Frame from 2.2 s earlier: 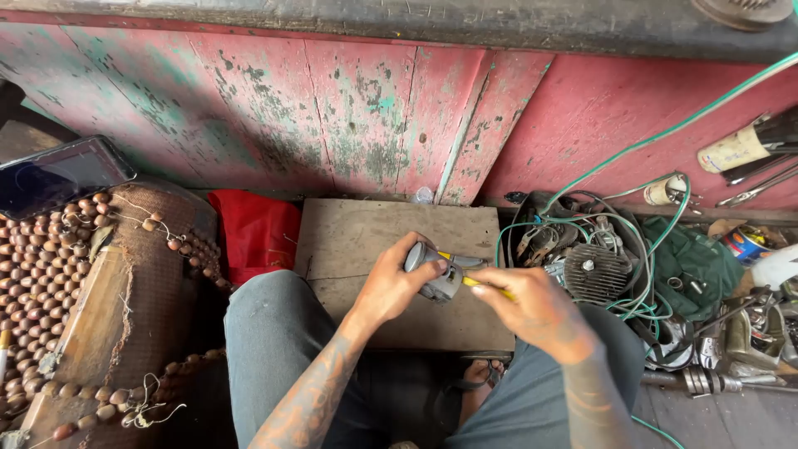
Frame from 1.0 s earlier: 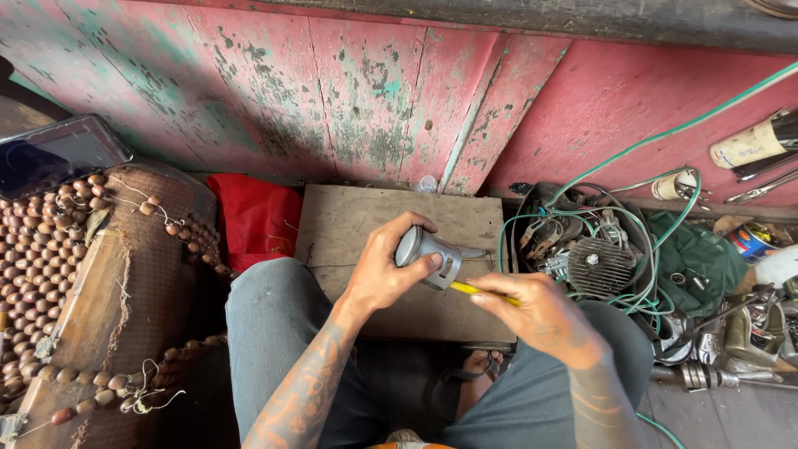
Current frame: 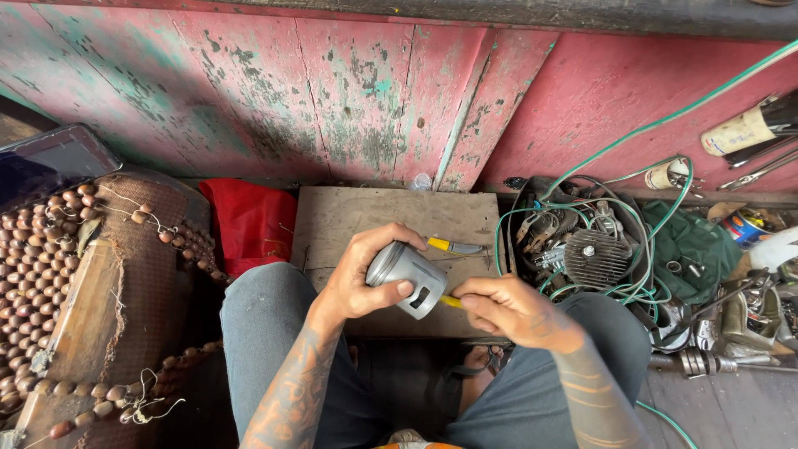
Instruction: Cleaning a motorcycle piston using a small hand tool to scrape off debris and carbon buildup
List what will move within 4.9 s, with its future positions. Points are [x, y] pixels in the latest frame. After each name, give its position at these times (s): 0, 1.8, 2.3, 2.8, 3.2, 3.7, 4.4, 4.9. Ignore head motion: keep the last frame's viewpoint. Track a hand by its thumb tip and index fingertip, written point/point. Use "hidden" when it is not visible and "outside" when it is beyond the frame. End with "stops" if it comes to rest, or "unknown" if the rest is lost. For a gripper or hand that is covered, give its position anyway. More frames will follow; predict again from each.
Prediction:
silver motorcycle piston: [407, 278] hidden [406, 255] [408, 249] [414, 257] [425, 265] [438, 267] [445, 264]
yellow-handled wire brush: [454, 302] [445, 274] [443, 268] [460, 264] [477, 266] [483, 270] [483, 273] [481, 285]
right hand: [462, 299]/[448, 315] [443, 287]/[452, 265] [447, 283]/[448, 260] [470, 275]/[469, 265] [492, 266]/[491, 265] [487, 270]/[492, 262] [494, 281]/[485, 276] [490, 291]/[478, 283]

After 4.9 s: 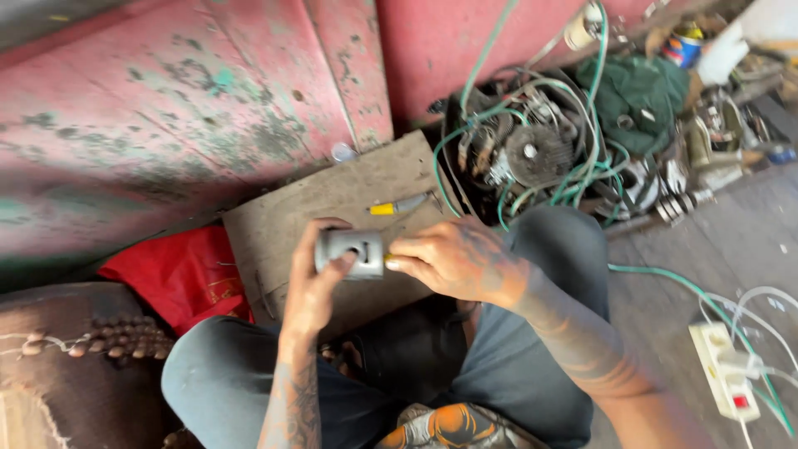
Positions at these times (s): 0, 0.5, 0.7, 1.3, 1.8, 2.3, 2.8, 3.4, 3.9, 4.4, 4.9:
silver motorcycle piston: [349, 253] [341, 256] [347, 255] [349, 251] [345, 251] [348, 261] [332, 276] [326, 270] [325, 260] [338, 262] [340, 253]
yellow-handled wire brush: [391, 259] [378, 258] [382, 250] [386, 252] [384, 259] [393, 258] [394, 267] [399, 263] [393, 247] [401, 248] [409, 235]
left hand: [353, 260]/[348, 228] [337, 245]/[340, 232] [340, 242]/[348, 236] [349, 238]/[350, 226] [344, 244]/[341, 225] [352, 265]/[347, 233] [336, 290]/[324, 226] [334, 273]/[330, 232] [323, 246]/[329, 227] [337, 246]/[343, 238] [337, 248]/[338, 239]
right hand: [401, 264]/[390, 257] [384, 261]/[374, 252] [388, 253]/[375, 246] [389, 255]/[381, 245] [384, 267]/[376, 257] [398, 258]/[390, 259] [397, 260]/[400, 282] [393, 271]/[390, 269] [391, 261]/[383, 253] [397, 256]/[402, 251] [405, 243]/[401, 234]

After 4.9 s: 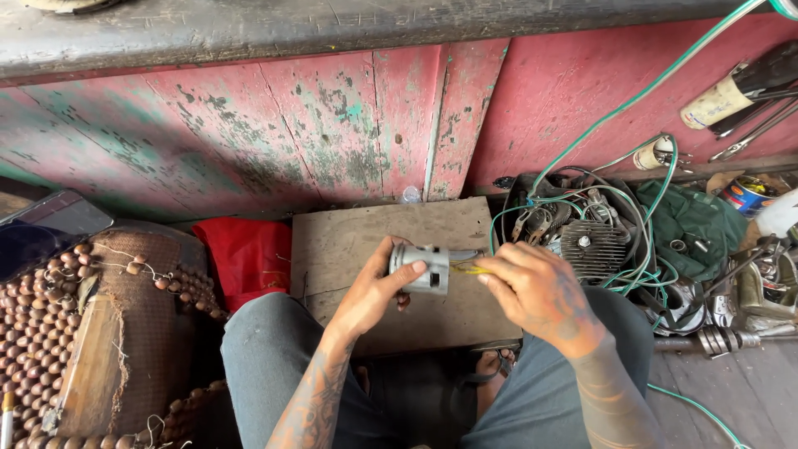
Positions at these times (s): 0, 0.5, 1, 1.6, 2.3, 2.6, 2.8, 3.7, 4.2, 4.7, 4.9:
silver motorcycle piston: [419, 268] [415, 263] [418, 271] [417, 273] [417, 272] [411, 268] [416, 273] [412, 275] [409, 276] [412, 279] [419, 290]
yellow-handled wire brush: [481, 271] [473, 265] [470, 272] [465, 277] [473, 284] [474, 281] [462, 282] stops
left hand: [422, 262]/[417, 257] [420, 260]/[408, 252] [427, 271]/[418, 250] [430, 275]/[426, 254] [427, 280]/[420, 249] [421, 276]/[413, 244] [429, 283]/[417, 244] [423, 285]/[417, 248] [417, 280]/[416, 250] [422, 286]/[421, 255] [428, 295]/[428, 261]
right hand: [477, 275]/[473, 268] [477, 270]/[472, 262] [478, 275]/[467, 269] [468, 286]/[458, 278] [482, 288]/[469, 280] [481, 288]/[468, 281] [472, 283]/[459, 277] [473, 291]/[456, 288] stops

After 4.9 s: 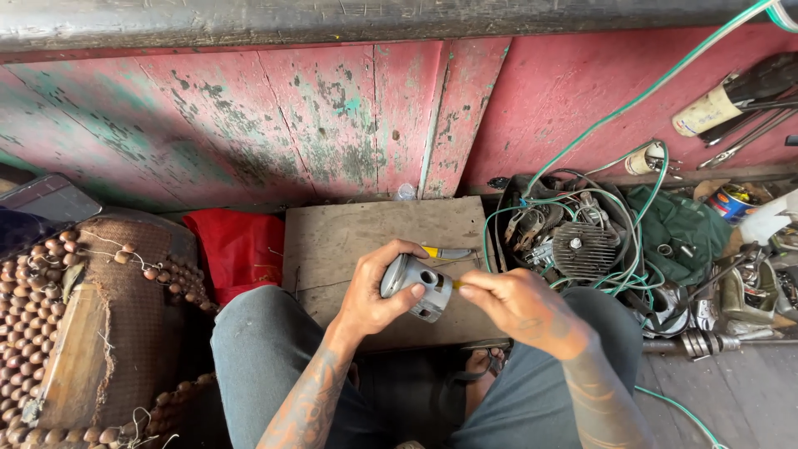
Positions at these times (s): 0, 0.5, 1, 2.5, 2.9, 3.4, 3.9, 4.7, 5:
silver motorcycle piston: [416, 287] [408, 277] [390, 271] [414, 266] [420, 264] [422, 267] [417, 269] [392, 259] [403, 259]
yellow-handled wire brush: [460, 284] [458, 296] [458, 290] [466, 268] [458, 274] [462, 276] [452, 289] [523, 253] [501, 282]
left hand: [425, 291]/[426, 257] [414, 282]/[414, 249] [394, 276]/[401, 244] [421, 256]/[416, 249] [427, 260]/[418, 246] [431, 275]/[426, 240] [423, 280]/[422, 243] [371, 242]/[392, 230] [385, 241]/[400, 238]
right hand: [467, 285]/[451, 286] [464, 295]/[448, 293] [468, 289]/[454, 282] [465, 276]/[465, 271] [458, 281]/[457, 276] [464, 281]/[460, 280] [457, 293]/[452, 293] [532, 262]/[525, 254] [512, 288]/[514, 274]

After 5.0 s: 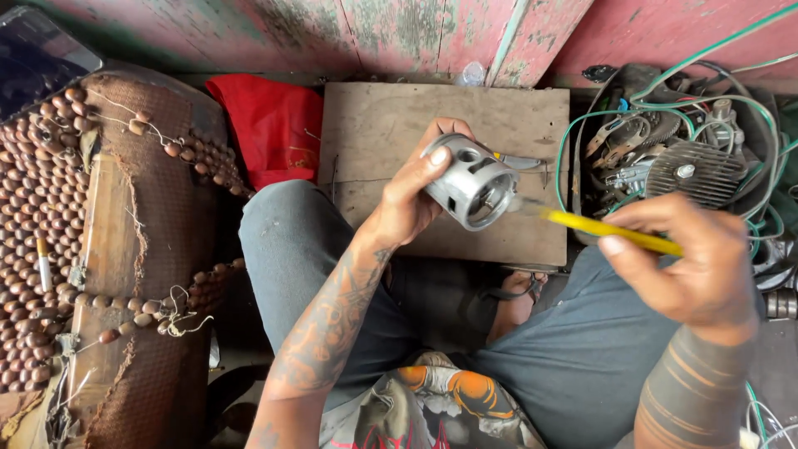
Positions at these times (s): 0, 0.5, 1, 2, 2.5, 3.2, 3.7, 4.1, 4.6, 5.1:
silver motorcycle piston: [469, 182] [477, 182] [494, 199] [499, 197] stops
yellow-handled wire brush: [596, 227] [538, 212] [585, 190] [584, 188] [581, 188] [594, 193] [579, 199] [587, 193] [583, 196] [584, 201]
left hand: [449, 156]/[468, 150] [488, 169]/[484, 137] [493, 211]/[466, 136] [510, 216]/[493, 149] [512, 217]/[491, 152] [521, 222]/[499, 158] stops
right hand: [610, 238]/[617, 220] [557, 228]/[546, 209] [602, 196]/[593, 187] [588, 188]/[599, 180] [584, 187]/[601, 179] [595, 193]/[613, 188] [576, 199]/[596, 192] [578, 196]/[599, 190] [572, 200]/[593, 191] [568, 204]/[591, 194]

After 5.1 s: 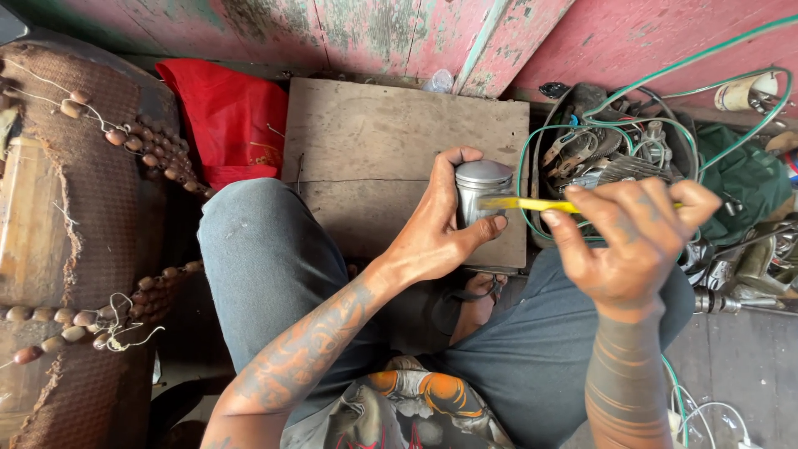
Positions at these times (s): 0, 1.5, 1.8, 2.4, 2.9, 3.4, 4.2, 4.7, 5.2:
silver motorcycle piston: [484, 197] [482, 190] [483, 189] [491, 204] [498, 213] [499, 207] [492, 194] [481, 181] [483, 184]
yellow-handled wire brush: [564, 206] [622, 187] [597, 192] [599, 202] [603, 210] [606, 207] [602, 213] [592, 214] [630, 179]
left hand: [502, 219]/[480, 161] [500, 226]/[467, 143] [497, 232]/[468, 150] [476, 234]/[499, 188] [473, 234]/[508, 205] [484, 237]/[508, 192] [499, 226]/[484, 163] [485, 194]/[462, 165] [473, 184]/[466, 175]
right hand: [550, 207]/[569, 199] [631, 193]/[630, 179] [609, 197]/[596, 187] [588, 201]/[597, 203] [588, 209]/[601, 207] [575, 212]/[609, 208] [561, 217]/[599, 213] [551, 214]/[592, 211] [602, 179]/[624, 186]

